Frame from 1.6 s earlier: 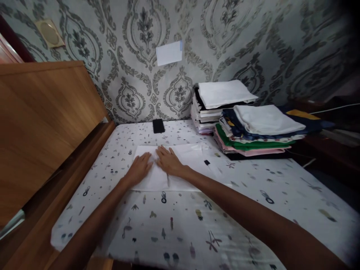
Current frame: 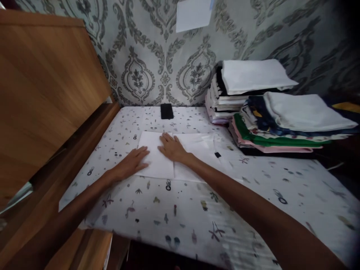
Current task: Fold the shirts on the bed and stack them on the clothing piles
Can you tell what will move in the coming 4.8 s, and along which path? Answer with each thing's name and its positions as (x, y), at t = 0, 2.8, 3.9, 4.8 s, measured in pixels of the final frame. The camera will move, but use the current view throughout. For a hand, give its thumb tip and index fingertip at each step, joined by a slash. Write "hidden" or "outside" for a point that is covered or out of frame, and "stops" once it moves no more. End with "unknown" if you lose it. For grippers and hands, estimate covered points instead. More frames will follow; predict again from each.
white shirt: (180, 157) (214, 155) (203, 160) (208, 158)
left hand: (146, 161)/(148, 149) (232, 173)/(227, 158) (194, 132)/(188, 132) (189, 161)/(181, 164)
right hand: (159, 146)/(159, 137) (236, 141)/(231, 133) (204, 140)/(204, 132) (191, 147)/(187, 140)

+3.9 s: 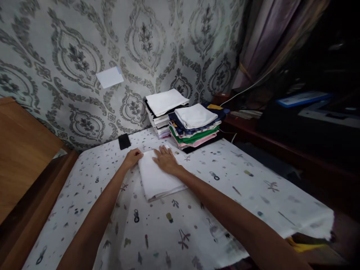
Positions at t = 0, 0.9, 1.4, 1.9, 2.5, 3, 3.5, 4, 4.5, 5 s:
white shirt: (160, 174) (158, 172) (159, 173) (159, 174) (159, 173) (134, 189) (142, 160) (168, 94) (164, 98) (166, 105)
left hand: (144, 154)/(140, 156) (143, 182)/(138, 188) (144, 202)/(144, 206) (145, 193)/(142, 194) (148, 189)/(142, 190) (120, 199)/(120, 196) (126, 166)/(120, 151) (154, 99)/(150, 92) (157, 93)/(152, 83) (162, 103)/(159, 100)
right hand: (153, 157)/(153, 150) (142, 168)/(141, 163) (140, 172)/(141, 163) (151, 161)/(150, 153) (167, 157)/(167, 147) (142, 167)/(145, 164) (154, 144)/(155, 142) (183, 83)/(181, 81) (166, 90)/(165, 87) (163, 101)/(162, 97)

